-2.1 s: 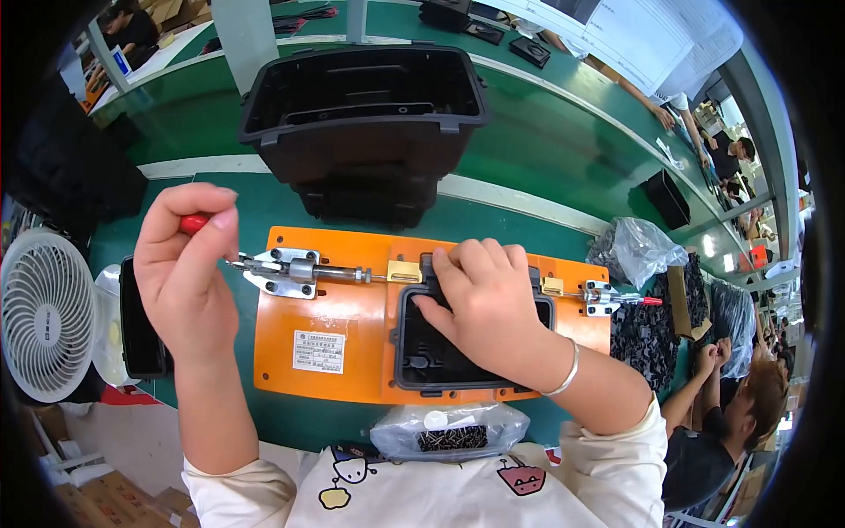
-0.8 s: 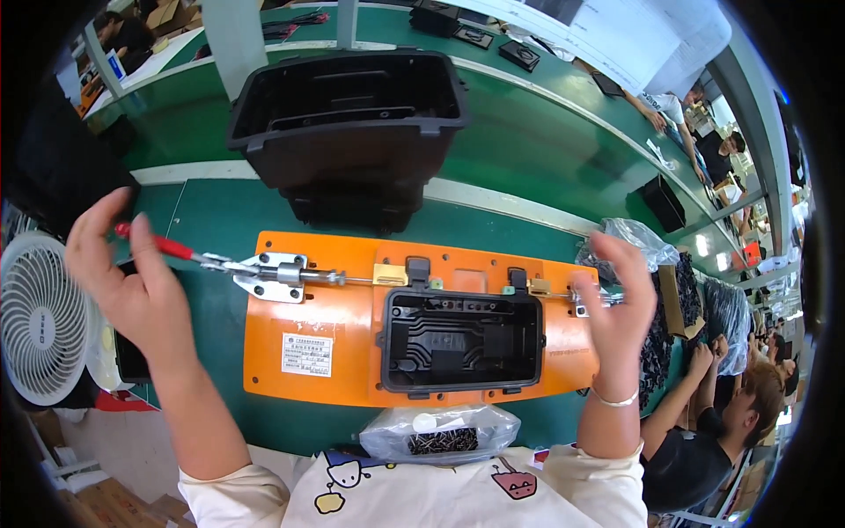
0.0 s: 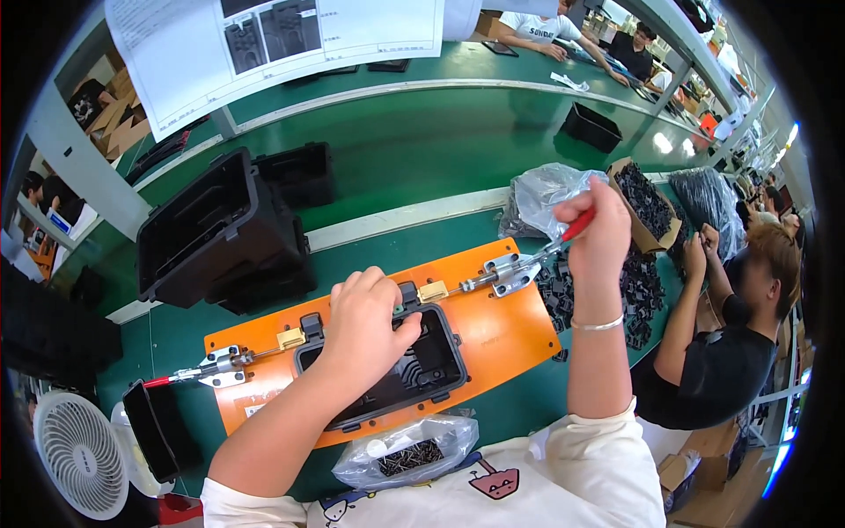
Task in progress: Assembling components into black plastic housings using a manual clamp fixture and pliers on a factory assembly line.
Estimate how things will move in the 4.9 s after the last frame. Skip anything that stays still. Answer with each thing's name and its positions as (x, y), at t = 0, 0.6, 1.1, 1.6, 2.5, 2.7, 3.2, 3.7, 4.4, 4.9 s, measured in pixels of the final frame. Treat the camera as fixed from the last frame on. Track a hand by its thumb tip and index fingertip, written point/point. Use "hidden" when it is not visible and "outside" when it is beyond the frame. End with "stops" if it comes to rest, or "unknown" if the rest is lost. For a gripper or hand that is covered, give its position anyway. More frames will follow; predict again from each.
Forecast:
black plastic housing: (393, 370) (394, 365) (382, 366) (399, 366) (406, 396) (342, 416) (417, 220) (473, 116) (488, 116) (488, 116)
black plastic housing: (296, 176) (296, 176) (296, 176) (296, 176) (296, 176) (296, 176) (296, 176) (296, 176) (372, 294) (343, 406)
red-handled toggle clamp lever: (578, 224) (490, 257) (581, 243) stops
left hand: (411, 321)/(393, 309) (405, 326)/(388, 310) (335, 372)/(298, 351) (331, 387)/(309, 403) (332, 424)/(292, 440) (264, 425)/(237, 438) (269, 416)/(251, 400) (282, 416)/(261, 389) (366, 445)/(290, 332) (229, 375)/(280, 292)
right hand: (595, 178)/(581, 203) (475, 251)/(474, 249) (448, 358)/(474, 345) (469, 345)/(503, 345) (493, 363)/(520, 361) (429, 413)/(483, 417) (507, 186)/(522, 213) (423, 152)/(437, 121) (445, 358)/(436, 313) (435, 426)/(411, 410)

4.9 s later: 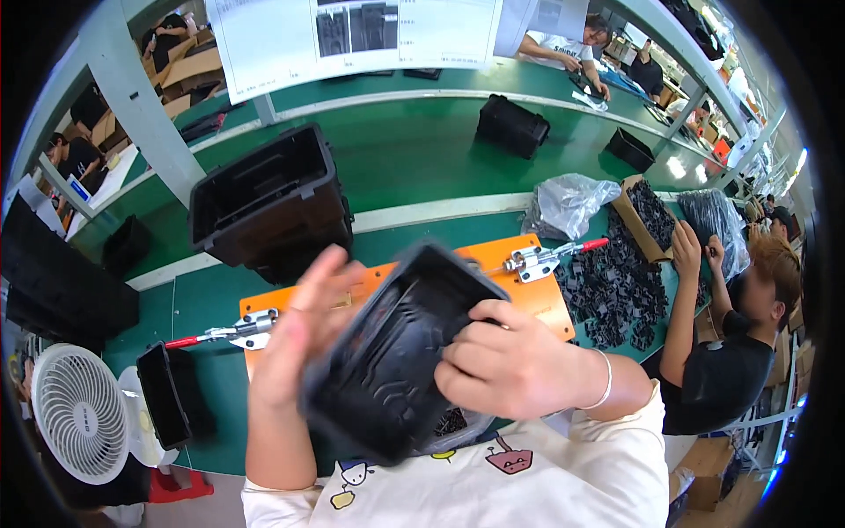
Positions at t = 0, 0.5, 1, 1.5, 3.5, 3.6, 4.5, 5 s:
black plastic housing: (396, 354) (403, 336) (418, 332) stops
black plastic latch clip: hidden hidden (574, 301) (512, 350) (443, 273) stops
black plastic latch clip: hidden hidden hidden hidden (408, 341) (406, 340) (358, 288) (360, 289)
left hand: (295, 313)/(336, 256) (317, 423)/(321, 353) (426, 454)/(410, 396) (465, 374)/(465, 324) (417, 349)/(426, 335) (409, 346)/(421, 327) (355, 296)/(357, 275) (416, 446)/(416, 436)
right hand: (469, 387)/(450, 369) (438, 399)/(430, 372) (567, 309)/(575, 294) (510, 380)/(497, 341) (447, 276)/(446, 267) (448, 277)/(445, 267) (441, 308)/(449, 265) (455, 440)/(453, 431)

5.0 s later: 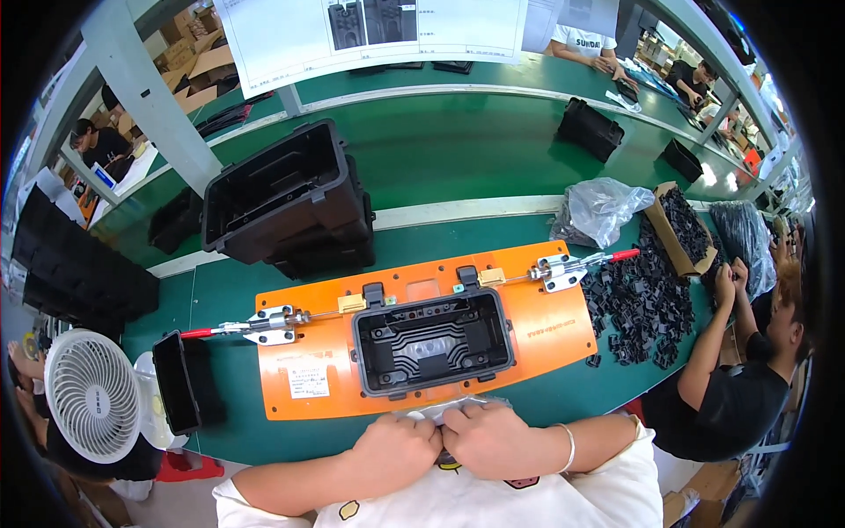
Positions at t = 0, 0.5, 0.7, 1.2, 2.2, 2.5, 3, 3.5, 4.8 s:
black plastic housing: (432, 343) (432, 343) (432, 343) (432, 343) (415, 348) (415, 349) (434, 339) (447, 344) (462, 341)
red-handled toggle clamp lever: (625, 255) (625, 255) (625, 255) (625, 255) (625, 255) (625, 255) (625, 255) (629, 250) (634, 230)
left hand: (423, 451)/(424, 441) (419, 440)/(419, 434) (369, 350)/(375, 337) (342, 320)/(346, 300) (207, 281)/(215, 292) (321, 309)/(321, 304) (342, 317)/(335, 292) (468, 300)/(456, 268) (458, 303)/(460, 298)
right hand: (463, 448)/(461, 439) (491, 378)/(484, 373) (500, 283)/(500, 276) (466, 323)/(454, 286) (403, 329)/(390, 308) (403, 328)/(383, 301) (633, 264)/(642, 255) (647, 227)/(634, 231) (636, 198)/(629, 214)

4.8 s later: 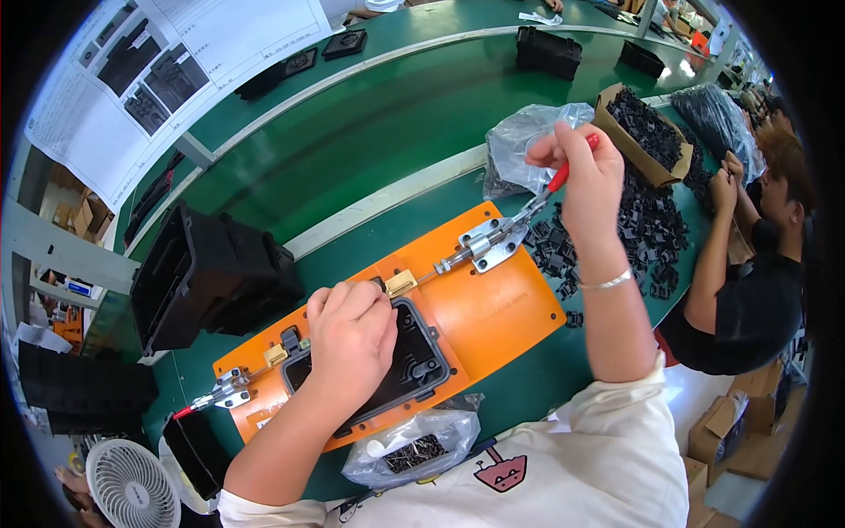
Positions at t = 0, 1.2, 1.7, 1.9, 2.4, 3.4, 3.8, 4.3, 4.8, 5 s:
black plastic housing: (393, 363) (382, 367) (383, 370) (388, 365) (356, 371) (364, 374) (363, 375) (355, 378) (358, 372) (383, 368)
red-handled toggle clamp lever: (568, 169) (547, 161) (481, 204) (580, 173) (572, 193) stops
black plastic latch clip: (291, 338) (291, 338) (291, 338) (289, 341) (283, 347) (283, 361) (283, 365) (281, 344) stops
left hand: (387, 317)/(385, 314) (388, 312)/(359, 264) (389, 323)/(354, 272) (380, 340)/(349, 288) (297, 401)/(273, 409) (294, 371)/(278, 371) (299, 358)/(285, 364) (288, 350)/(276, 351) (319, 342)/(312, 326) (381, 325)/(363, 310)
right hand: (564, 123)/(562, 145) (505, 163)/(507, 169) (460, 207)/(476, 197) (593, 136)/(615, 131) (422, 349)/(449, 338) (391, 319)/(398, 292) (390, 309)/(403, 289) (378, 293)/(394, 280) (431, 402)/(431, 393) (433, 462)/(436, 453)

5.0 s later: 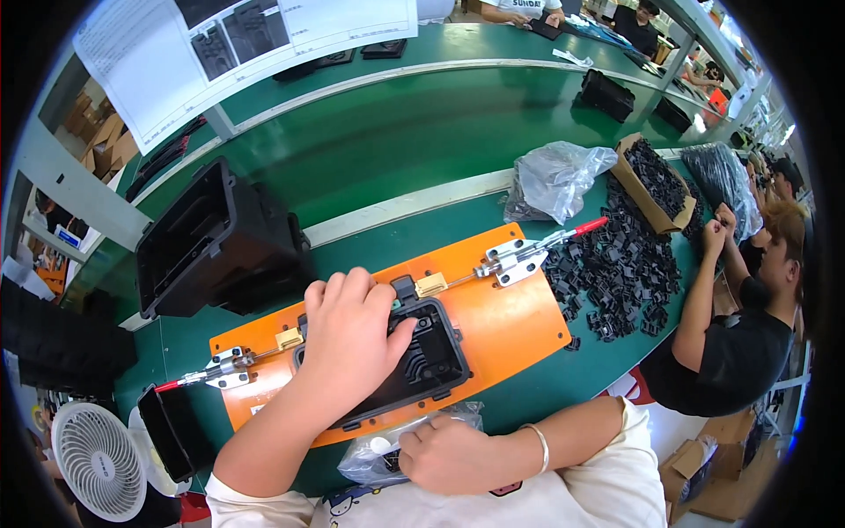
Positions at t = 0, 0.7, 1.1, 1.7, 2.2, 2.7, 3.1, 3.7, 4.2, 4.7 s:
black plastic housing: (403, 363) (404, 360) (405, 364) (403, 368) (401, 364) (397, 364) (399, 365) (380, 362) (376, 360) (346, 431)
red-handled toggle clamp lever: (591, 226) (591, 226) (591, 226) (599, 222) (598, 209) (597, 211) (603, 212) (590, 227) stops
black plastic latch clip: (404, 288) (404, 288) (404, 288) (404, 288) (404, 288) (404, 288) (404, 288) (404, 288) (416, 278) (396, 329)
black plastic latch clip: (304, 324) (309, 321) (309, 321) (309, 321) (309, 321) (309, 321) (309, 321) (309, 321) (292, 327) (258, 381)
left hand: (400, 322)/(387, 305) (410, 315)/(393, 305) (414, 317)/(397, 308) (407, 322)/(390, 310) (404, 321)/(389, 310) (406, 320)/(390, 310) (407, 320)/(388, 310) (318, 383)/(292, 374) (302, 378)/(268, 376) (280, 478)/(219, 465)
right hand: (428, 465)/(432, 456) (446, 291)/(445, 282) (478, 283)/(471, 265) (616, 197)/(610, 187) (615, 178)/(615, 166) (613, 177)/(613, 168) (616, 178)/(617, 167) (458, 334)/(477, 321) (458, 346)/(481, 340) (454, 399)/(425, 359)

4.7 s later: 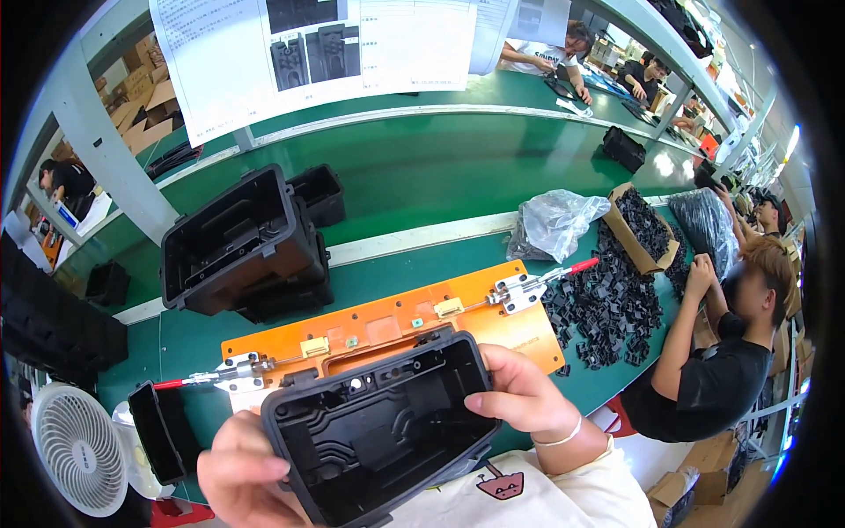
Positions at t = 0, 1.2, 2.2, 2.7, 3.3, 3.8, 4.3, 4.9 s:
black plastic housing: (383, 429) (389, 493) (436, 493) (337, 473) (552, 466) (544, 450) (538, 438) (534, 437)
blue-handled pliers: hidden hidden hidden hidden (744, 226) (595, 370) (575, 390) (589, 403)
left hand: (330, 468)/(259, 460) outside outside/(342, 475) (293, 490)/(230, 449) (532, 509)/(526, 485) (527, 511)/(558, 445) (521, 490)/(543, 461) (535, 501)/(549, 458)
right hand: (470, 407)/(446, 371) (426, 437)/(412, 427) (597, 193)/(605, 176) outside (785, 213)/(775, 197) (634, 348)/(611, 343) (616, 369)/(599, 357) (610, 467)/(626, 351)

